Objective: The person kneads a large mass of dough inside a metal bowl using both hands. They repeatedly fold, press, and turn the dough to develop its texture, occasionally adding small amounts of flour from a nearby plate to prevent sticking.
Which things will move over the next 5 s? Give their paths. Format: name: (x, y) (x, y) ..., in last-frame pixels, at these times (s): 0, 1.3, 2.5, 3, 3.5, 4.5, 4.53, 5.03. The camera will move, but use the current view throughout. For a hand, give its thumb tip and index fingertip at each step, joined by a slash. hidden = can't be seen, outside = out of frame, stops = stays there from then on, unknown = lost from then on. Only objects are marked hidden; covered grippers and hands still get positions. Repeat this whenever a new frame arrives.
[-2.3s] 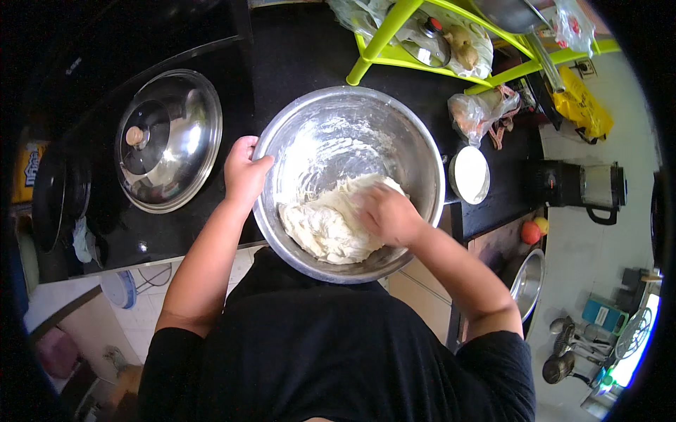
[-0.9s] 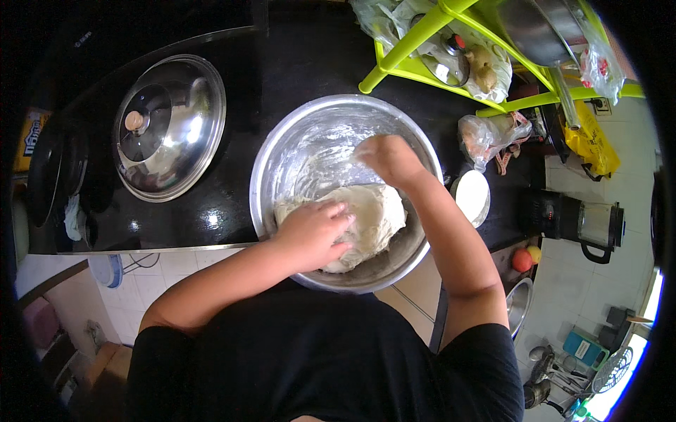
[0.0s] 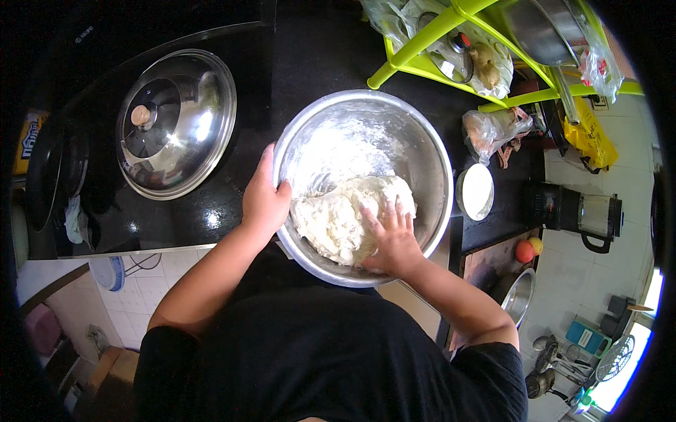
mass of white dough: (351, 218) (348, 201) (368, 169) (369, 172) (367, 171) (351, 179) (350, 178) (360, 186)
left hand: (284, 181)/(269, 146) (279, 147)/(274, 138) (294, 151)/(280, 125) (277, 172)/(269, 153) (301, 144)/(294, 114) (297, 148)/(295, 121) (297, 148)/(295, 121) (302, 146)/(301, 121)
right hand: (369, 262)/(366, 206) (390, 179)/(379, 184) (417, 182)/(416, 177) (476, 186)/(475, 184) (399, 147)/(399, 138) (330, 142)/(325, 141) (329, 150)/(326, 148) (390, 146)/(386, 141)

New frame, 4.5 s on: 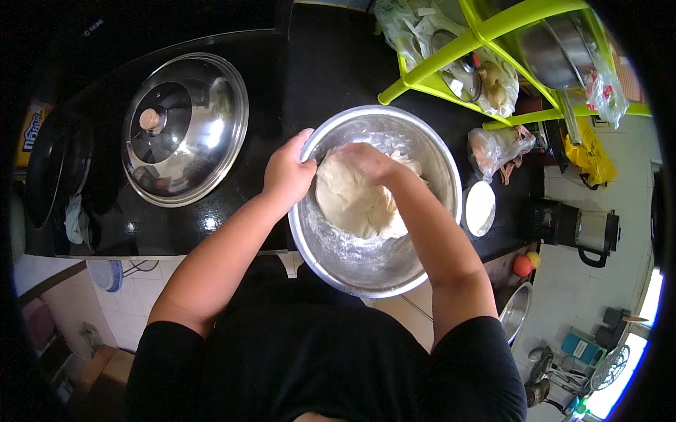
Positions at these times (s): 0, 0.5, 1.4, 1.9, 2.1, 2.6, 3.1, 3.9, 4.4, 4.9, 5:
mass of white dough: (362, 192) (372, 201) (370, 201) (376, 207) (381, 207) (375, 203) (372, 209) (376, 205) (377, 202) (371, 206) (373, 207)
right hand: (342, 163)/(338, 160) (402, 162)/(398, 157) (353, 166)/(356, 162) (352, 213)/(358, 206) (395, 242)/(390, 232) (386, 165)/(388, 165) (368, 160)/(366, 161) (387, 134)/(384, 138) (411, 153)/(409, 152) (381, 182)/(384, 179) (388, 192)/(391, 190)

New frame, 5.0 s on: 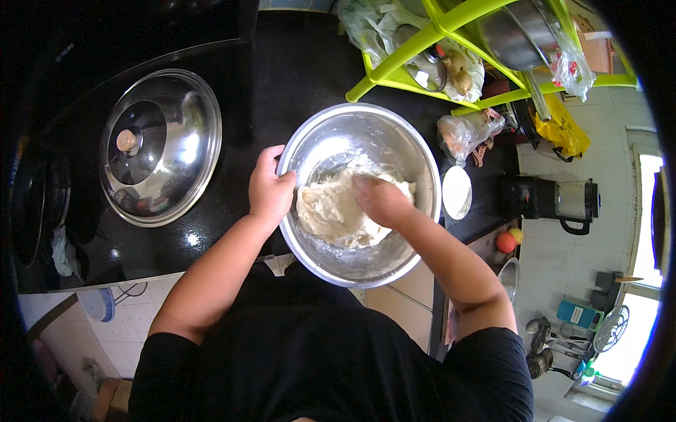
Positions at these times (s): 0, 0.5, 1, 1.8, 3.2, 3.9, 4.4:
left hand: (292, 171)/(284, 150) (290, 173)/(283, 152) (293, 170)/(286, 148) (295, 168)/(287, 146) (282, 164)/(274, 142) (277, 163)/(270, 140) (284, 164)/(275, 143)
right hand: (361, 189)/(364, 187) (350, 160)/(345, 165) (322, 159)/(329, 164) (311, 179)/(316, 179) (425, 224)/(422, 212) (442, 189)/(442, 183) (434, 145)/(425, 139)

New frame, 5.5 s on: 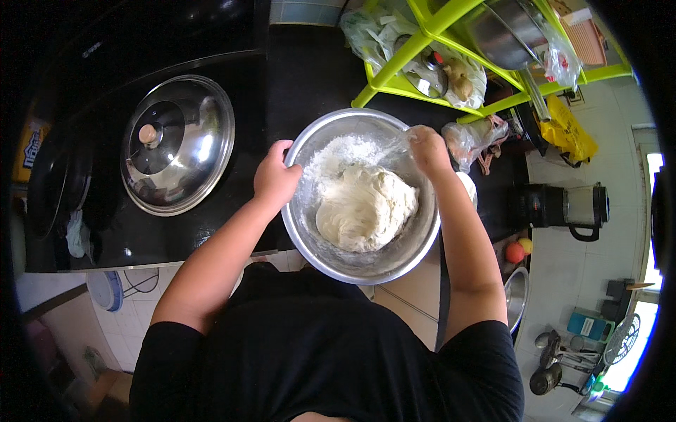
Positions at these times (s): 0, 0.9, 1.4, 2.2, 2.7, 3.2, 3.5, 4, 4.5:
large stainless steel mixing bowl: (360, 196) (359, 196) (347, 202) (351, 196) stops
mass of white dough: (364, 208) (364, 208) (356, 208) (353, 203) (352, 201) (350, 200) (349, 206) (345, 209) (349, 205)
left hand: (297, 166)/(290, 144) (293, 166)/(286, 144) (274, 195)/(259, 176) (281, 176)/(274, 159) (282, 176)/(273, 158) (283, 177)/(273, 159) (282, 177)/(274, 158) (286, 176)/(281, 161) (281, 179)/(275, 162)
right hand: (411, 139)/(410, 133) (472, 180)/(468, 182) (401, 179)/(404, 172) (389, 164)/(388, 163) (383, 153)/(380, 154) (385, 145)/(381, 146) (348, 145)/(351, 150) (327, 181)/(336, 176) (368, 154)/(366, 155)

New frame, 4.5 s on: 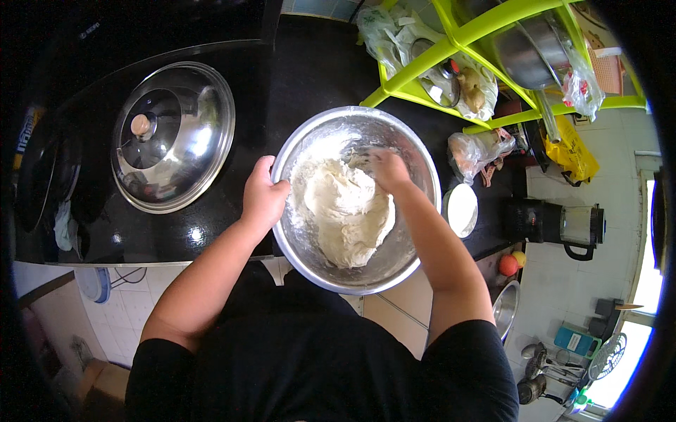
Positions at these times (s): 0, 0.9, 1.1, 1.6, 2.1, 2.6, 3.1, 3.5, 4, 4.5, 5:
left hand: (282, 180)/(276, 161) (289, 180)/(281, 165) (287, 180)/(280, 164) (285, 181)/(275, 163) (282, 181)/(277, 165) (286, 180)/(280, 162) (285, 183)/(275, 155) (278, 190)/(265, 164) (307, 157)/(309, 131) (306, 159)/(307, 133) (302, 157)/(300, 132)
right hand: (373, 158)/(370, 159) (372, 179)/(367, 179) (382, 178)/(382, 177) (371, 176)/(371, 178) (387, 196)/(389, 203) (397, 195)/(398, 190) (395, 168)/(396, 168) (325, 184)/(322, 177) (368, 156)/(365, 159) (355, 159)/(356, 161) (320, 152)/(320, 146)

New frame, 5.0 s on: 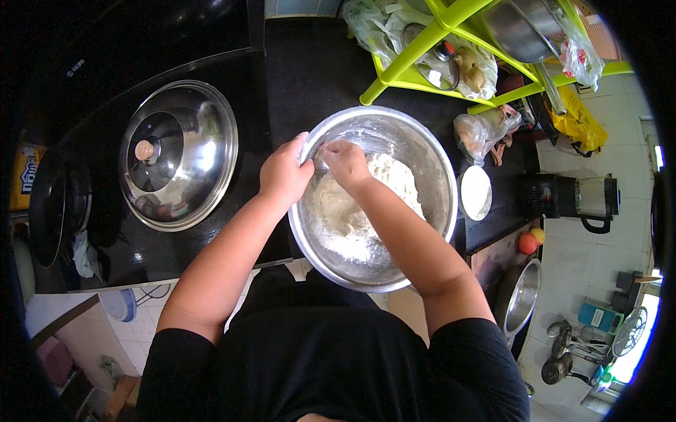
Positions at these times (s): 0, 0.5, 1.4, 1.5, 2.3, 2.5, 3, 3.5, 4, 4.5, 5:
mass of white dough: (367, 200) (359, 204) (381, 224) (381, 224) (377, 219) (381, 222) (376, 230) (371, 231) (374, 230) (367, 223) (368, 224)
left hand: (309, 160)/(304, 135) (312, 160)/(307, 136) (308, 163)/(302, 152) (308, 163)/(302, 152) (309, 162)/(305, 148) stops
right hand: (327, 151)/(326, 145) (365, 143)/(366, 149) (390, 250)/(390, 239) (389, 248)/(388, 237) (330, 207)/(337, 208) (359, 186)/(367, 186) (358, 178)/(361, 176) (337, 193)/(335, 192) (397, 243)/(389, 238) (381, 235)/(371, 220) (342, 248)/(319, 214)

